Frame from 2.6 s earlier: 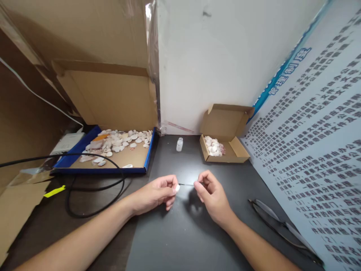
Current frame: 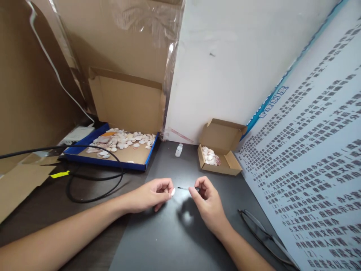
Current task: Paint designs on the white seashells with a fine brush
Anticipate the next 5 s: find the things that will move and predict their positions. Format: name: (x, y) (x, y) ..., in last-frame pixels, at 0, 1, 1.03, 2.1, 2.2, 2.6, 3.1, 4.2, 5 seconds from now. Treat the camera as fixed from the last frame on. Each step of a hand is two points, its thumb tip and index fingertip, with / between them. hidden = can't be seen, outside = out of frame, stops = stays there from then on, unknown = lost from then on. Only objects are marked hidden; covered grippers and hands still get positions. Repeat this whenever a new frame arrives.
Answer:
fine brush with black cap handle: (190, 189) (189, 192) (187, 192) (189, 190) (190, 191) (190, 189) (190, 186) (195, 182) (186, 189)
left hand: (178, 195)/(170, 196) (177, 195)/(171, 197) (177, 195)/(171, 197) (178, 196)/(171, 197) (178, 196)/(171, 198) (178, 196)/(171, 197) (178, 197)/(170, 198) (178, 197)/(171, 198) (176, 190)/(170, 188)
right hand: (189, 189)/(196, 191) (189, 186)/(194, 189) (188, 187)/(193, 190) (189, 188)/(194, 190) (190, 187)/(195, 189) (190, 187)/(195, 189) (191, 186)/(197, 188) (194, 184)/(201, 187) (187, 190)/(195, 191)

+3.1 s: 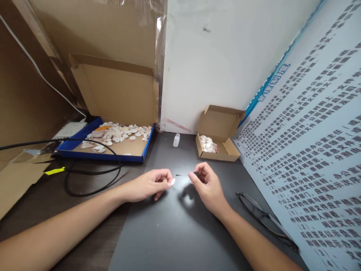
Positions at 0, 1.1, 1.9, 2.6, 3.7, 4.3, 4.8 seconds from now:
small white seashell: (173, 181) (173, 181) (170, 174) stops
fine brush with black cap handle: (188, 175) (193, 170) (185, 178) (184, 179) (183, 181) stops
left hand: (176, 185)/(169, 187) (177, 185)/(169, 187) (173, 179)/(168, 178) (171, 177)/(163, 180) stops
right hand: (189, 174)/(195, 176) (192, 172)/(200, 174) (185, 178)/(194, 179) (185, 177)/(192, 179) (182, 182)/(191, 184) stops

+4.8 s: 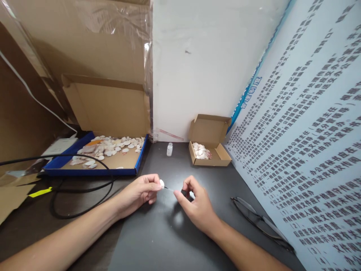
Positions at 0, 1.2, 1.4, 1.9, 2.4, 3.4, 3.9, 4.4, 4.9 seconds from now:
left hand: (164, 186)/(157, 190) (165, 188)/(159, 189) (165, 187)/(157, 188) (165, 186)/(157, 187) (165, 186)/(158, 188) (166, 189)/(157, 190) (165, 190)/(159, 191) (167, 193)/(160, 194) (165, 191)/(161, 192)
right hand: (176, 192)/(185, 193) (178, 187)/(185, 191) (179, 185)/(185, 190) (177, 185)/(184, 191) (178, 184)/(185, 191) stops

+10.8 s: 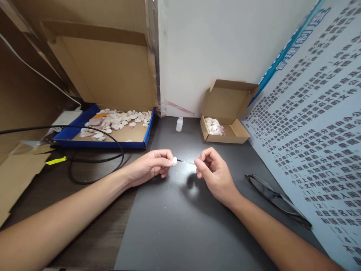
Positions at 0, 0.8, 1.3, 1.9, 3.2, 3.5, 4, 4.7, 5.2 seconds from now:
small white seashell: (174, 160) (174, 162) (175, 163) (176, 163) (177, 164) (176, 166) stops

